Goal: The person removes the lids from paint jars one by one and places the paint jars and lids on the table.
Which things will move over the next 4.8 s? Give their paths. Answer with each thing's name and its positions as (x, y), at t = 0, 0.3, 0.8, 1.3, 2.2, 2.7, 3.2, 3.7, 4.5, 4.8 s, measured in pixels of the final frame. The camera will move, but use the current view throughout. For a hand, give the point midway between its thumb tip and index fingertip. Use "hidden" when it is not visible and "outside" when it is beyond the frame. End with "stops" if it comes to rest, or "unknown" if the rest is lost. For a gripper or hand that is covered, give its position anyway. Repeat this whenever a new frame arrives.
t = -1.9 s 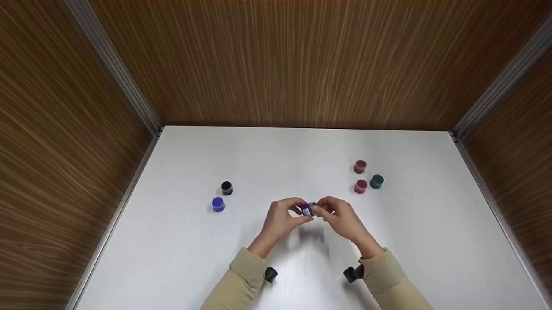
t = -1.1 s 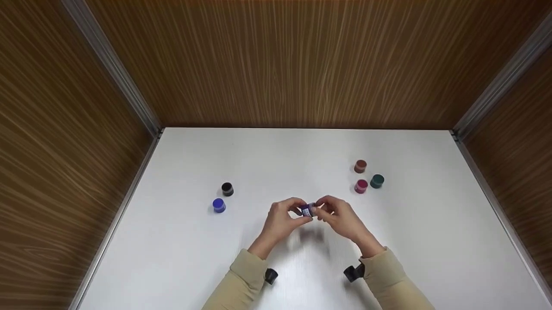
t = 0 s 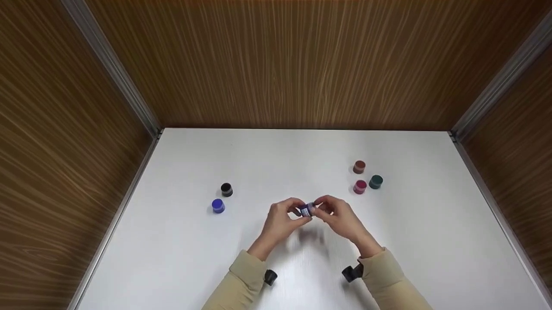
dark purple paint jar: (305, 211) (306, 210) (306, 210) (306, 212) (305, 219) (305, 222) (297, 219) (281, 203) (266, 188) (267, 187)
dark purple jar lid: (311, 208) (311, 206) (312, 208) (312, 209) (312, 217) (315, 219) (319, 213) (318, 207) (302, 195) (296, 192)
left hand: (314, 209) (313, 209) (313, 209) (313, 211) (314, 217) (312, 221) (303, 219) (287, 202) (272, 189) (272, 187)
right hand: (316, 206) (316, 202) (316, 204) (315, 207) (317, 215) (319, 217) (321, 212) (320, 207) (306, 195) (299, 192)

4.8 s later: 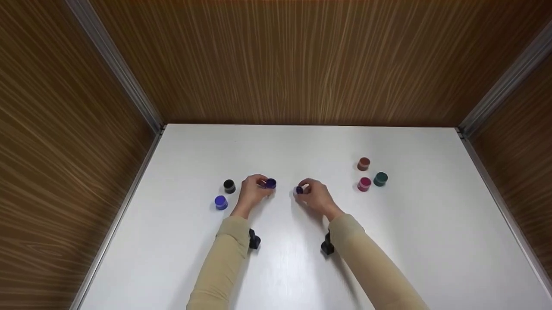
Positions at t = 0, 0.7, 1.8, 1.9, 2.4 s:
dark purple jar lid: (299, 189) (290, 186) stops
right hand: (303, 189) (295, 184) (299, 184) (300, 185) (313, 195)

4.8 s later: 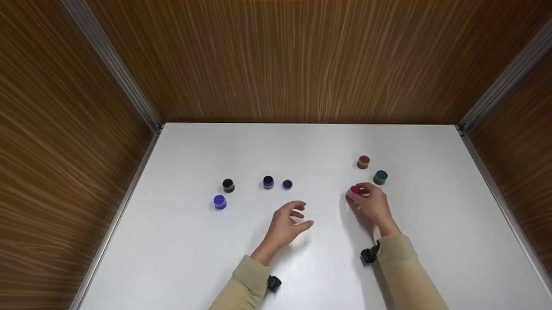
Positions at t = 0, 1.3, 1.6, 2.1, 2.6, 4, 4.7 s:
magenta paint jar: (353, 193) (306, 208) stops
magenta jar lid: (355, 189) (312, 205) stops
right hand: (356, 188) (315, 202) stops

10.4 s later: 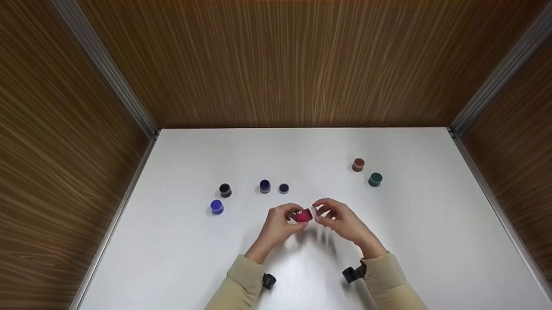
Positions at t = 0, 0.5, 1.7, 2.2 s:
magenta paint jar: (304, 215) (299, 210) (308, 191) (310, 189)
magenta jar lid: (315, 212) (325, 210) (332, 194) (330, 191)
left hand: (310, 215) (304, 209) (314, 190) (317, 189)
right hand: (318, 210) (327, 210) (334, 192) (331, 188)

